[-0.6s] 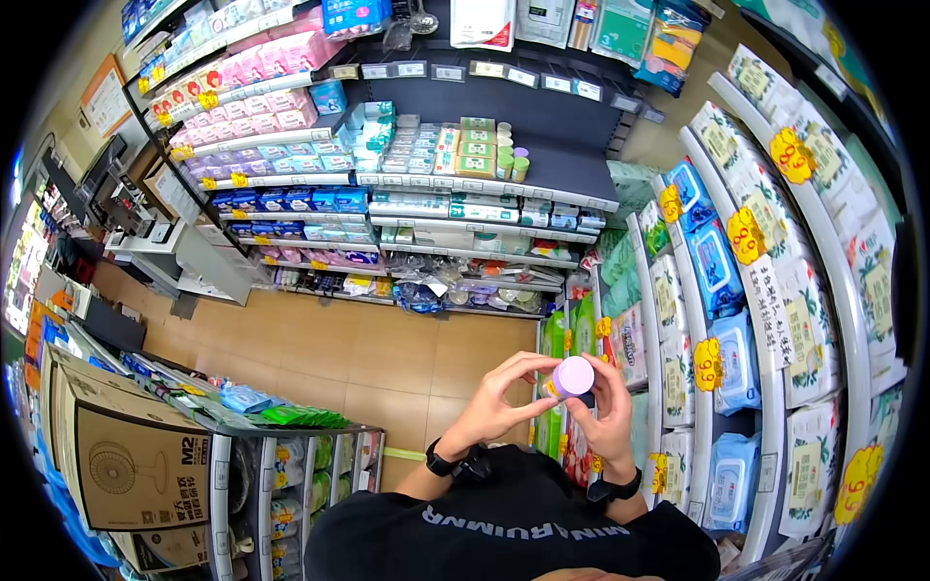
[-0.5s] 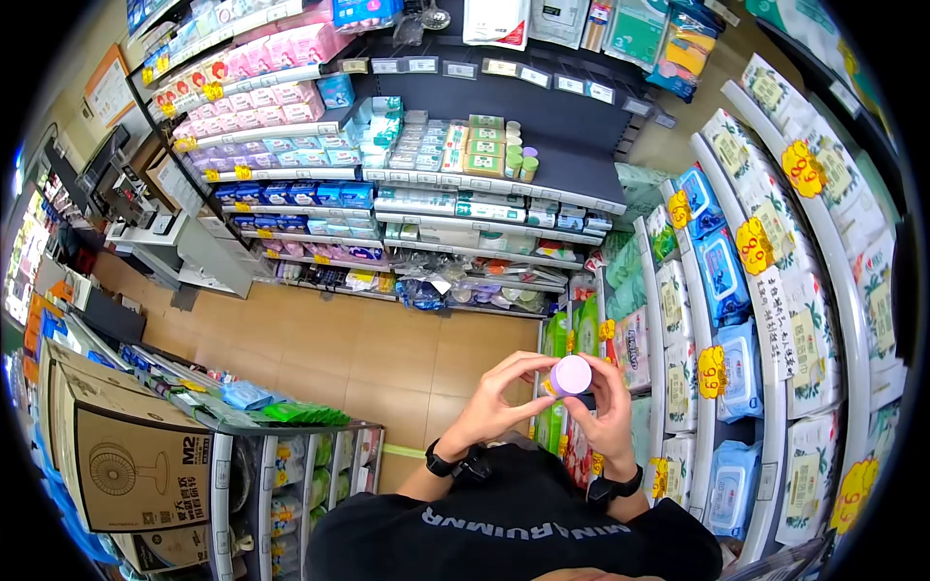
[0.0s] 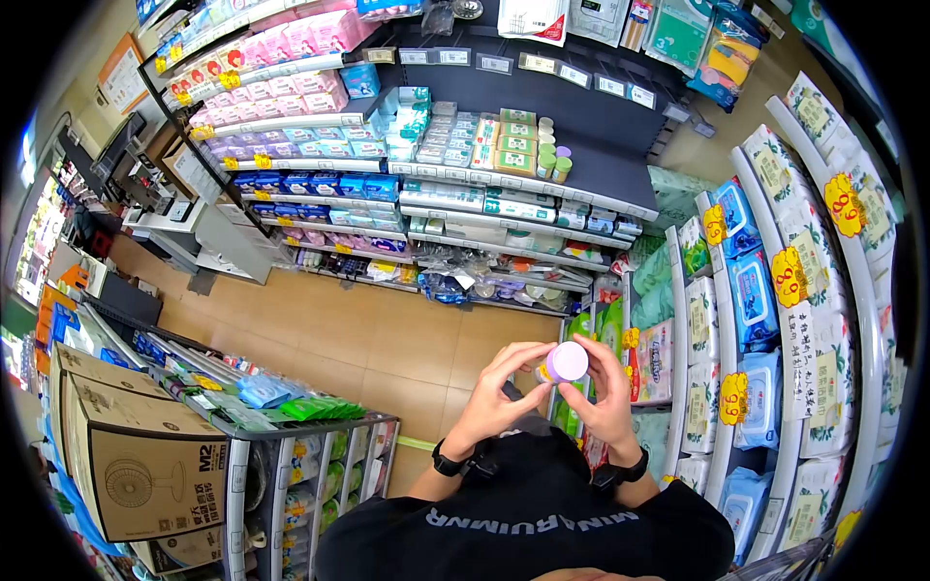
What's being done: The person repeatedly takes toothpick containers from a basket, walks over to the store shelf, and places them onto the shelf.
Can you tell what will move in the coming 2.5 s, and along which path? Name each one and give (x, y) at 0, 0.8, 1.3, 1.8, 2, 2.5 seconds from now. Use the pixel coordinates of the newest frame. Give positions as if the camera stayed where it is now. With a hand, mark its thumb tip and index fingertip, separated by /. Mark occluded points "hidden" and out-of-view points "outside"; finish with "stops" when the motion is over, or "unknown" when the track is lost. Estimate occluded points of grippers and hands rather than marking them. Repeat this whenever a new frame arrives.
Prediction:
purple-lidded toothpick container: (564, 365) (590, 255) (610, 221) (597, 190) (595, 167) (582, 129)
left hand: (548, 390)/(553, 348) (577, 276)/(582, 238) (596, 238)/(593, 215) (582, 205)/(574, 190) (582, 180)/(574, 169) (565, 146)/(555, 131)
right hand: (560, 388)/(581, 335) (592, 272)/(601, 235) (610, 235)/(617, 203) (598, 196)/(602, 172) (596, 173)/(600, 153) (580, 133)/(586, 122)

